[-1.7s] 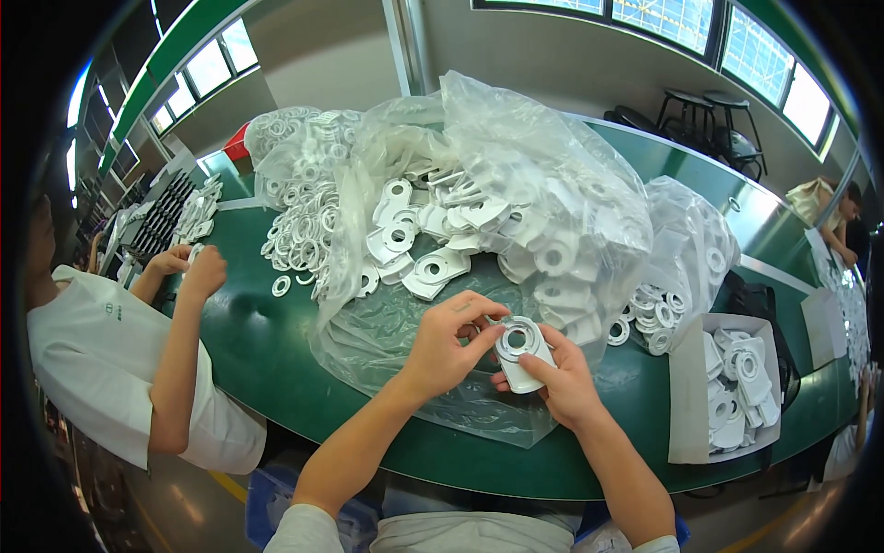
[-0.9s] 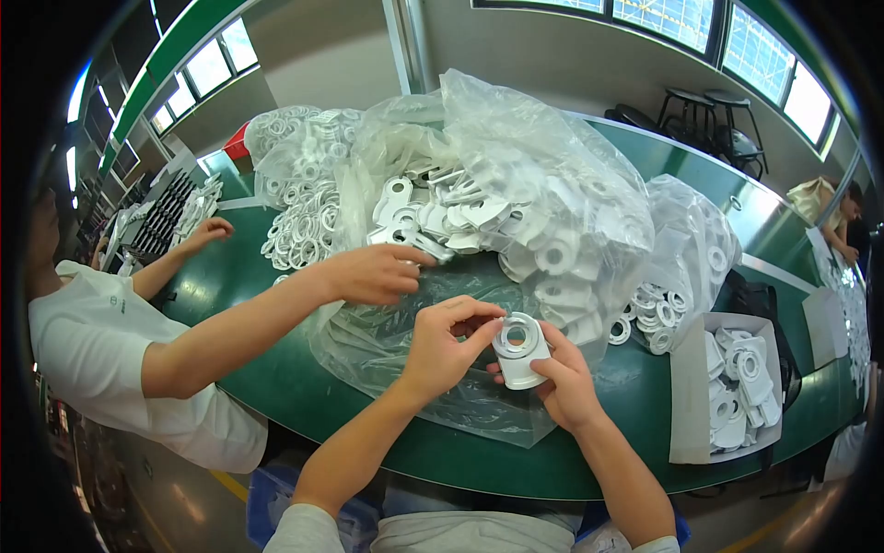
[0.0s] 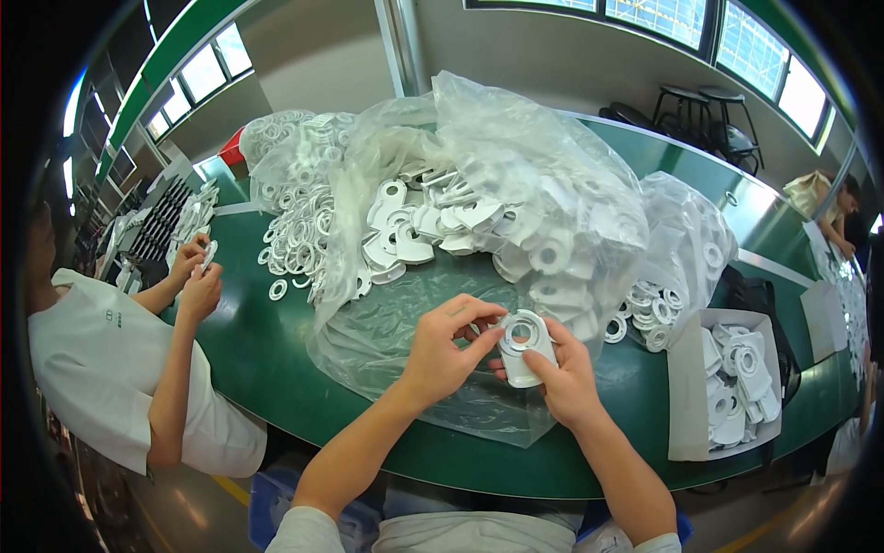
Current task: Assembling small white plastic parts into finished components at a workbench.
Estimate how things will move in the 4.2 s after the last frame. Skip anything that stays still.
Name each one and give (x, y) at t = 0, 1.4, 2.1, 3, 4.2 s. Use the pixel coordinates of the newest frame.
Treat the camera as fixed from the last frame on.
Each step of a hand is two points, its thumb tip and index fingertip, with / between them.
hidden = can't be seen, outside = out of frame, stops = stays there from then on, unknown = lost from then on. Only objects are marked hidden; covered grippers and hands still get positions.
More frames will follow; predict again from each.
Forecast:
white plastic plate with round hole: (525, 351) (520, 370) (522, 361) (525, 351) (503, 350)
white plastic split ring: (519, 332) (517, 345) (519, 339) (523, 333) (494, 343)
left hand: (496, 330)/(503, 313) (509, 343)/(514, 340) (512, 348)/(517, 331) (523, 362)/(525, 326) (507, 352)/(500, 340)
right hand: (524, 353)/(517, 319) (526, 343)/(512, 357) (531, 346)/(515, 338) (527, 361)/(520, 328) (526, 364)/(521, 350)

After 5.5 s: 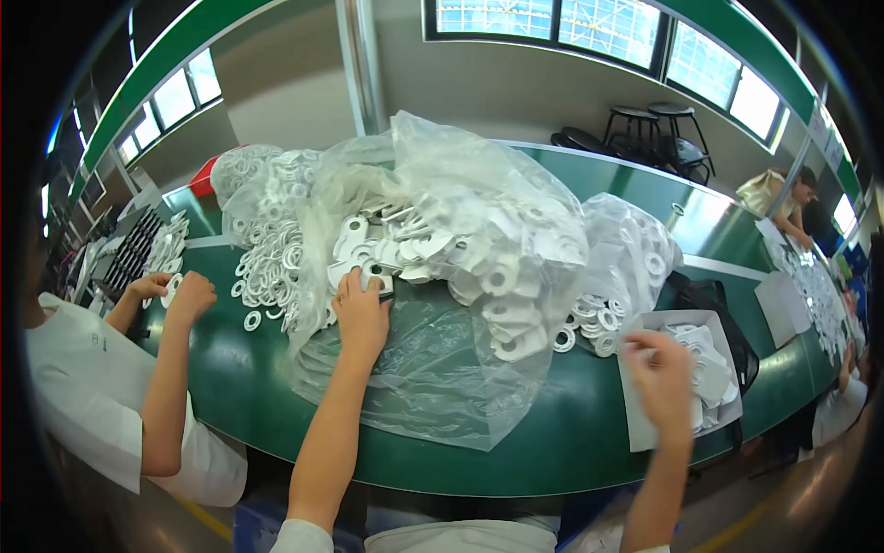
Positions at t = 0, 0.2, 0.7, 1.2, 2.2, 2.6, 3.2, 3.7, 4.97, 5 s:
white plastic plate with round hole: (377, 286) (385, 285) (475, 330) (509, 357) (522, 370) (522, 376) (500, 390) (508, 385) (508, 377) (507, 377)
white plastic split ring: hidden hidden hidden hidden (252, 319) (253, 320) (389, 296) (455, 380) (452, 373) (448, 370)
small white grooved plastic disc: (564, 339) (569, 341) (591, 326) (525, 343) (520, 355) (517, 360) (498, 372) (509, 367) (505, 360) (504, 361)
left hand: (384, 301)/(381, 282) (382, 300)/(380, 290) (448, 337)/(451, 329) (479, 376)/(490, 368) (264, 325)/(258, 311) (289, 329)/(287, 317) (387, 316)/(388, 306) (450, 369)/(448, 356) (446, 387)/(448, 380) (444, 373)/(446, 367)
right hand: (640, 355)/(641, 337) (572, 356)/(574, 344) (597, 328)/(591, 324) (537, 365)/(532, 351) (526, 347)/(505, 361) (524, 353)/(505, 365) (499, 374)/(487, 373) (508, 368)/(496, 367) (512, 391)/(499, 359) (511, 392)/(497, 360)

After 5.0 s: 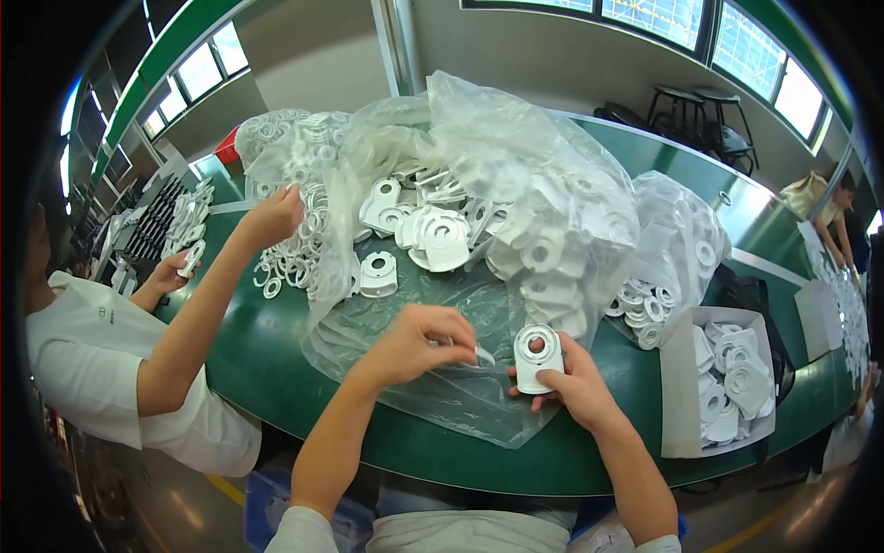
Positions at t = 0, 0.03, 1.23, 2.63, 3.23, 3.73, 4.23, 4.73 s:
white plastic plate with round hole: (537, 362) (536, 362) (528, 370) (533, 366) (529, 368) (528, 378) stops
white plastic split ring: (478, 355) (474, 351) (520, 354) (529, 347) (525, 350) (525, 355) (524, 360) (517, 366)
left hand: (470, 370)/(474, 363) (470, 355)/(471, 348) (502, 346)/(507, 332) (503, 353)/(509, 335) (504, 351)/(510, 341) (514, 360)/(522, 342) (513, 363)/(524, 353) (519, 373)/(520, 350)
right hand: (541, 378)/(529, 341) (540, 379)/(527, 342) (523, 376)/(513, 348) (531, 369)/(520, 346) (526, 376)/(517, 348) (536, 357)/(518, 361) (529, 363)/(521, 371) (536, 355)/(519, 372)

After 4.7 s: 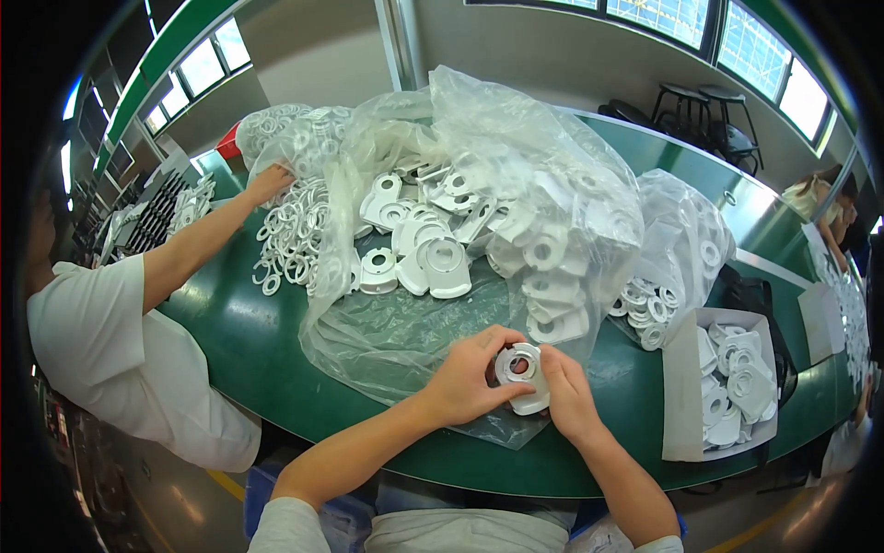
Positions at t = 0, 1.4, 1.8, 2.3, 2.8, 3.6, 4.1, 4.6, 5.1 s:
white plastic plate with round hole: (525, 380) (757, 353) hidden hidden hidden hidden hidden hidden hidden
white plastic plate with round hole: (446, 268) (481, 285) (488, 281) (481, 279) (547, 357) (540, 349) (538, 361) (530, 366) (542, 356)
white plastic split ring: hidden hidden hidden hidden hidden hidden (306, 300) (319, 268) (516, 309)
small white grooved plastic disc: hidden hidden hidden (645, 307) (556, 338) (543, 331) (535, 344) (524, 350) (536, 340)
left hand: (520, 371)/(521, 347) (458, 299)/(457, 281) (482, 304)/(471, 271) (458, 307)/(465, 295) (513, 375)/(526, 368) (485, 357)/(493, 347) (299, 310)/(298, 299) (308, 263)/(319, 264) (498, 333)/(511, 317)
right hand: (537, 352)/(520, 370) (751, 369)/(758, 351) (642, 324)/(649, 311) (639, 313)/(641, 304) (578, 332)/(576, 322) (553, 350)/(538, 331) (542, 361)/(528, 342) (534, 365)/(520, 347) (542, 363)/(530, 342)

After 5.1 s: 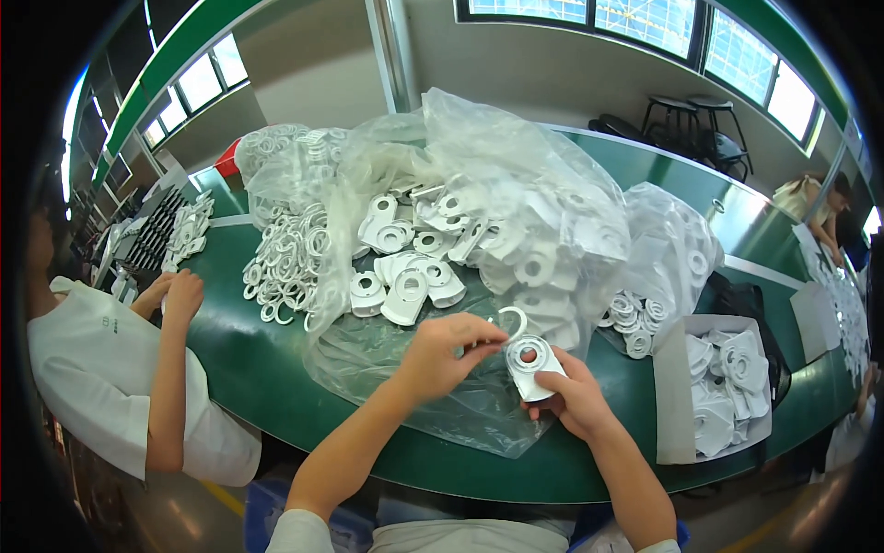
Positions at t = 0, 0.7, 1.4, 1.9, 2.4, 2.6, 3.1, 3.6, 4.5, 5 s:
white plastic plate with round hole: (535, 369) (532, 371) (535, 375) (542, 366) (531, 372) (531, 373) (533, 384) (530, 386) stops
white plastic split ring: (508, 325) (523, 352) (525, 359) (538, 348) (529, 356) (528, 358) (532, 365) (528, 371) (522, 371) (528, 383)
left hand: (491, 348)/(504, 332) (497, 385)/(522, 369) (508, 398)/(528, 376) (503, 388)/(534, 365) (509, 362)/(512, 355) (507, 362)/(513, 355) (515, 373)/(526, 353) (518, 377)/(528, 360) (513, 376)/(518, 366) (514, 385)/(518, 374)
right hand: (536, 376)/(523, 356) (529, 388)/(516, 357) (530, 391)/(519, 357) (552, 362)/(535, 347) (536, 375)/(526, 361) (536, 374)/(525, 360) (536, 371)/(522, 370) (532, 375)/(520, 375) (530, 374)/(523, 385) (529, 389)/(528, 386)

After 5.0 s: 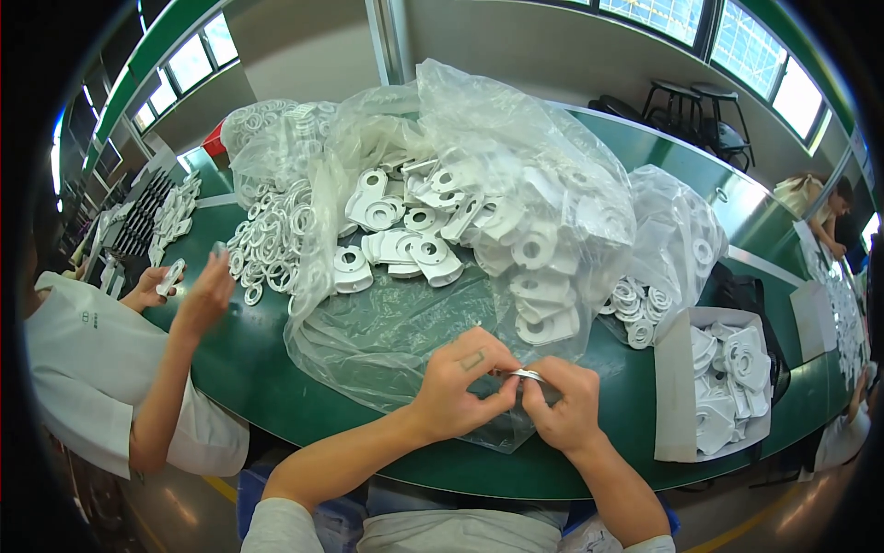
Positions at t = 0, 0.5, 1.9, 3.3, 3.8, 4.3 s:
white plastic plate with round hole: (526, 382) (525, 371) (635, 370) hidden hidden hidden
white plastic plate with round hole: (437, 261) (437, 261) (437, 261) (525, 356) (510, 350) (533, 342)
white plastic split ring: (526, 375) (518, 355) (632, 354) hidden hidden hidden
small white grooved plastic disc: hidden hidden hidden (556, 343) (533, 348) (534, 328)
left hand: (511, 377)/(516, 366) (516, 371)/(525, 336) (466, 308)/(470, 280) (500, 347)/(506, 327) (501, 355)/(510, 337) (526, 385)/(536, 342)
right hand: (526, 381)/(526, 377) (541, 353)/(519, 355) (645, 378)/(654, 340) (568, 334)/(558, 327) (535, 353)/(531, 332) (545, 344)/(525, 342)

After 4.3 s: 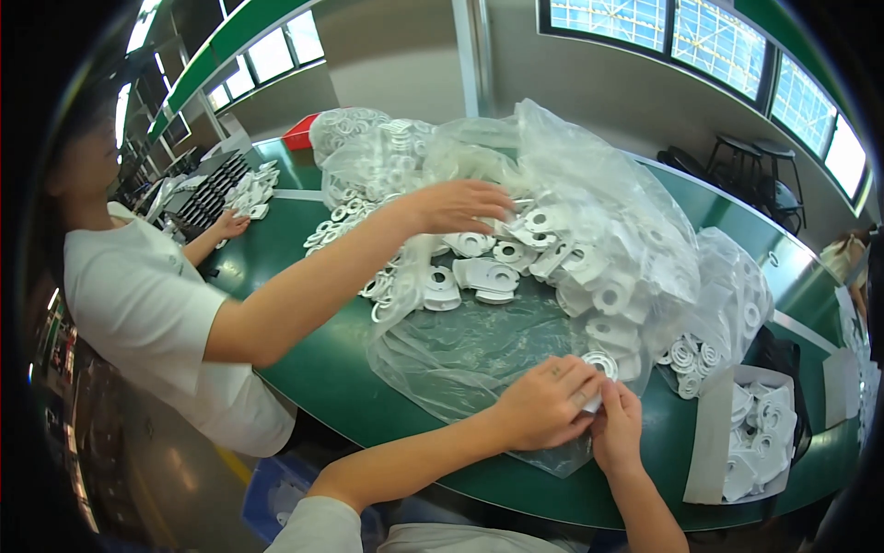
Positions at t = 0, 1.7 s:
left hand: (583, 417)/(600, 378) (334, 323)/(340, 322)

